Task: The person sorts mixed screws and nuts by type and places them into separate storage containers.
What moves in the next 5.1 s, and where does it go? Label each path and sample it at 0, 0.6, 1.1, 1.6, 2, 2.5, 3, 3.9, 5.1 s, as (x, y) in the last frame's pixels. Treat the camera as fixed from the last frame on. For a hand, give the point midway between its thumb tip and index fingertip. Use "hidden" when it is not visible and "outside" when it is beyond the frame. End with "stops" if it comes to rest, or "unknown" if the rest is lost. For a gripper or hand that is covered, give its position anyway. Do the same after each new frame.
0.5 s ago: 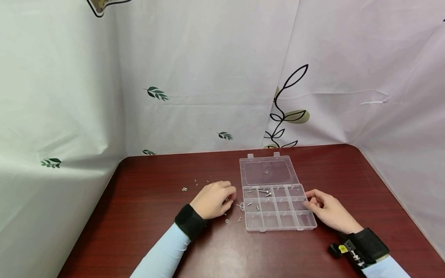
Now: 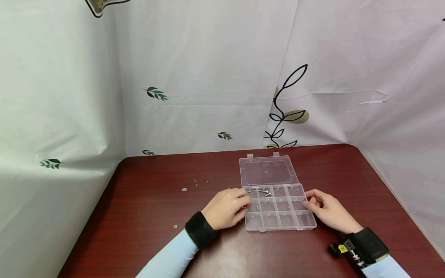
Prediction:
short silver screw: (228, 200) (228, 200) (228, 200) (228, 200) (227, 200) (227, 200) (231, 197) (248, 206) (251, 205)
left hand: (248, 210) (256, 210) (238, 198) (227, 200) (225, 203) (223, 203) (228, 201) (250, 208) (229, 201)

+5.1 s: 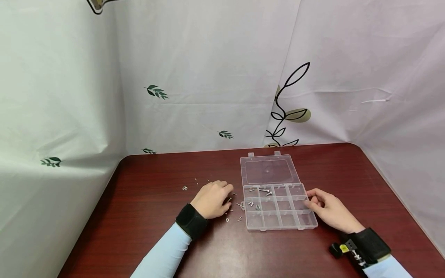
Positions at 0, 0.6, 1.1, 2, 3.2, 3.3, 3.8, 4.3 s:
long silver screw: hidden (229, 202) (229, 202) (243, 204) (254, 217) stops
left hand: (230, 201) (227, 202) (226, 202) (241, 207) (245, 208) (240, 206) (221, 212) (224, 213)

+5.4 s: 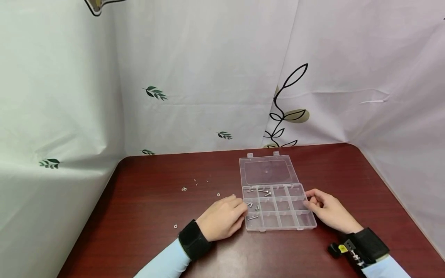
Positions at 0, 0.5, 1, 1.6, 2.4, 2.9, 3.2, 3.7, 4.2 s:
long silver screw: (244, 216) (254, 220) (252, 228) stops
long silver screw: hidden (214, 209) (214, 209) (214, 209) (215, 206) (236, 209) (253, 210) (256, 215) (254, 226)
left hand: (244, 217) (255, 220) (240, 214) (217, 207) (213, 208) (233, 212) (250, 214) (254, 217) (236, 204)

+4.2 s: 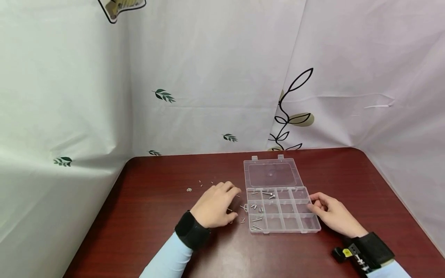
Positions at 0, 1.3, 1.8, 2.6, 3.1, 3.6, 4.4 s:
long silver screw: (230, 209) (233, 209) (250, 209) (260, 222) stops
left hand: (240, 205) (229, 212) (247, 212) (262, 214) (242, 206) (241, 211) (234, 212)

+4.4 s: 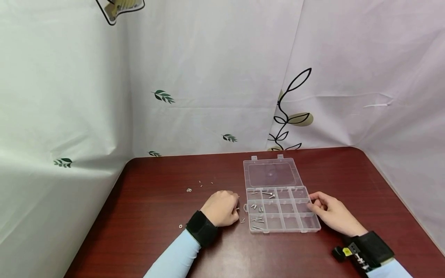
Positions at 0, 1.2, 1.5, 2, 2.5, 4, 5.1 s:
long silver screw: (238, 208) (258, 221) (258, 221) (258, 221) (258, 221) hidden hidden
small silver nut: (223, 195) (223, 195) (223, 195) (223, 196) (224, 196) (269, 200) (276, 213)
left hand: (233, 212) (263, 225) (250, 210) (228, 195) (224, 199) (263, 206) (242, 198)

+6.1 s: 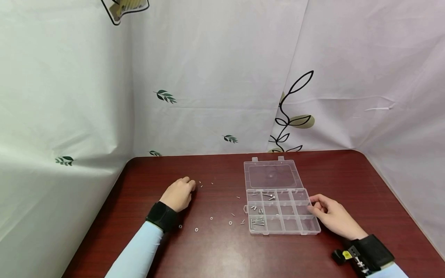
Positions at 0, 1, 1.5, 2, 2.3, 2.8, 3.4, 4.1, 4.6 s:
small silver ring nut: (191, 190) (227, 194) (268, 199) (267, 209) stops
small silver nut: (211, 219) (211, 219) hidden hidden hidden hidden (215, 218) (257, 204) (273, 205)
left hand: (191, 193) (225, 196) (266, 201) (263, 206) (240, 208) (219, 219) (212, 221) (253, 208) (273, 209)

